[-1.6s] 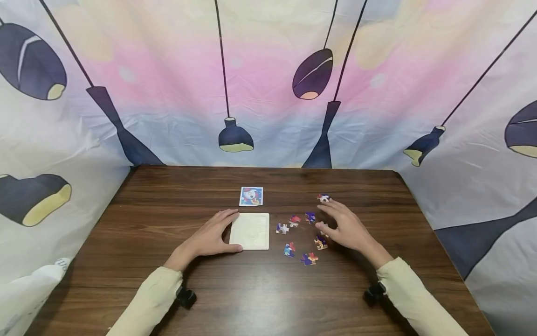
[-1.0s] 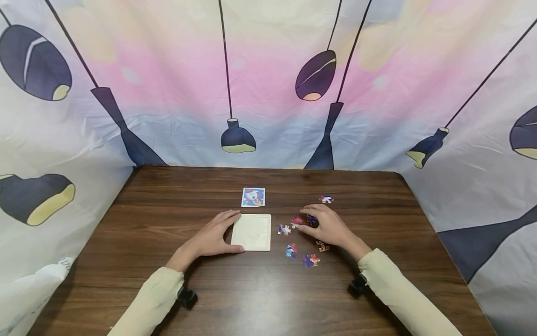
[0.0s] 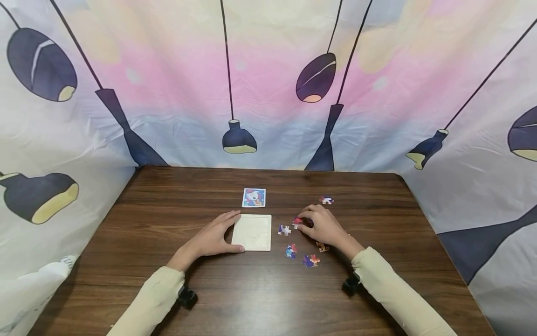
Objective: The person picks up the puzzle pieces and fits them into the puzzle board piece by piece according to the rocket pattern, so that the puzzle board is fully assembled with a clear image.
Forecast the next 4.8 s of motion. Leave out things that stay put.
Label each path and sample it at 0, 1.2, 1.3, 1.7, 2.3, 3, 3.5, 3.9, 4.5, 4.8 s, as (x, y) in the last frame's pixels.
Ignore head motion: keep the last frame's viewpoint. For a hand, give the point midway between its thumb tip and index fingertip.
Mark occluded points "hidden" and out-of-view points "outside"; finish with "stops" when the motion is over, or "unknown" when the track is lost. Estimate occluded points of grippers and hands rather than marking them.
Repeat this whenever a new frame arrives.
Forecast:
red and pink puzzle piece: (297, 223) (277, 218) (274, 218) (262, 220) (249, 221) (246, 221) stops
right hand: (291, 223) (271, 218) (267, 218) (254, 221) (241, 222) (240, 223) (237, 222) (245, 218) (281, 206) (304, 200)

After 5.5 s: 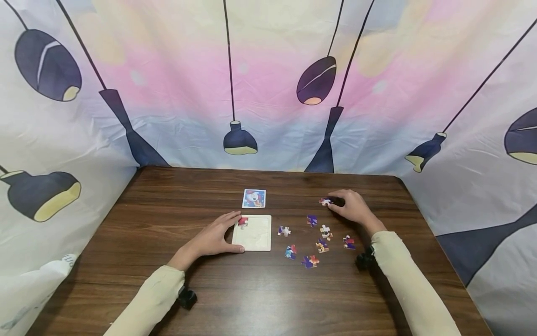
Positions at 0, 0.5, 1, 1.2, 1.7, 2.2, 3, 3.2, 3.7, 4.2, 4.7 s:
white, purple and red puzzle piece: (326, 202) (326, 201) (327, 201) (328, 201) (320, 200) (303, 205) (276, 213) (270, 214) (258, 219) (254, 221) (253, 222)
right hand: (322, 201) (321, 201) (322, 200) (322, 200) (315, 201) (298, 206) (271, 214) (263, 217) (251, 220) (246, 222) (246, 223)

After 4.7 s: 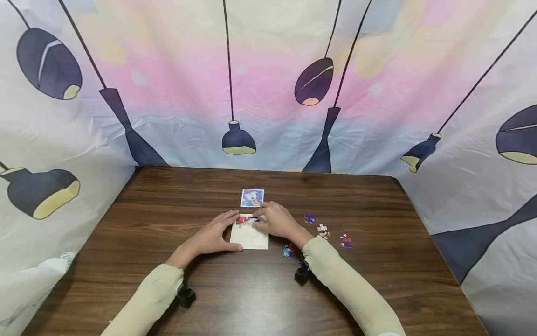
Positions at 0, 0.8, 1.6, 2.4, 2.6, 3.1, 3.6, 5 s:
dark purple puzzle piece: (310, 218) (310, 218) (310, 218) (310, 218) (309, 218) (308, 217) (308, 217) (276, 215)
right hand: (245, 221) (244, 222) (266, 211) (301, 215) (304, 216) (303, 218) (303, 219) (271, 216)

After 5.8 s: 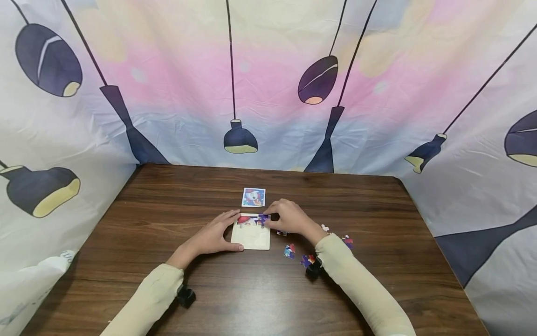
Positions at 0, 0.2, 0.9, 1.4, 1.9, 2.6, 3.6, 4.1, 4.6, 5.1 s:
right hand: (256, 220) (256, 220) (255, 222) (256, 223) (256, 222) (275, 223) (278, 231) (277, 232) (277, 230) (265, 226)

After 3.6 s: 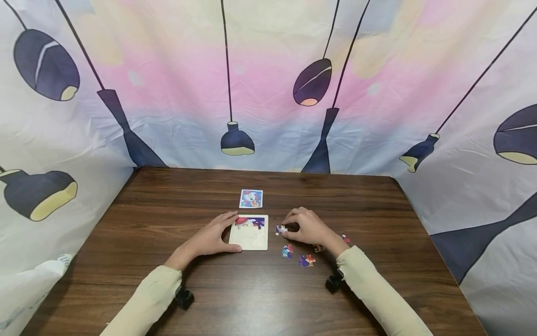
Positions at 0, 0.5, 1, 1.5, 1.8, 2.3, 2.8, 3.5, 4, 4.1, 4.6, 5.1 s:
white and lavender puzzle piece: (281, 231) (281, 231) (281, 229) (271, 226) (260, 225) (244, 226) (240, 229) stops
right hand: (275, 232) (275, 232) (275, 230) (263, 227) (254, 228) (238, 228) (234, 231) (233, 233) (233, 233) (234, 231) (257, 222) (291, 219)

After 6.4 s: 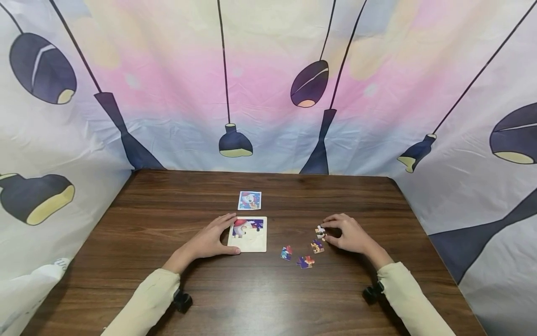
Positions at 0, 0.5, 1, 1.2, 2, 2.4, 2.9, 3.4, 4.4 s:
cream and white puzzle piece: (321, 232) (320, 232) (314, 226) (307, 222) (278, 221) (265, 224) (255, 228) (249, 231) (248, 231)
right hand: (316, 232) (315, 233) (309, 227) (302, 224) (273, 223) (260, 227) (249, 230) (243, 232) (239, 233)

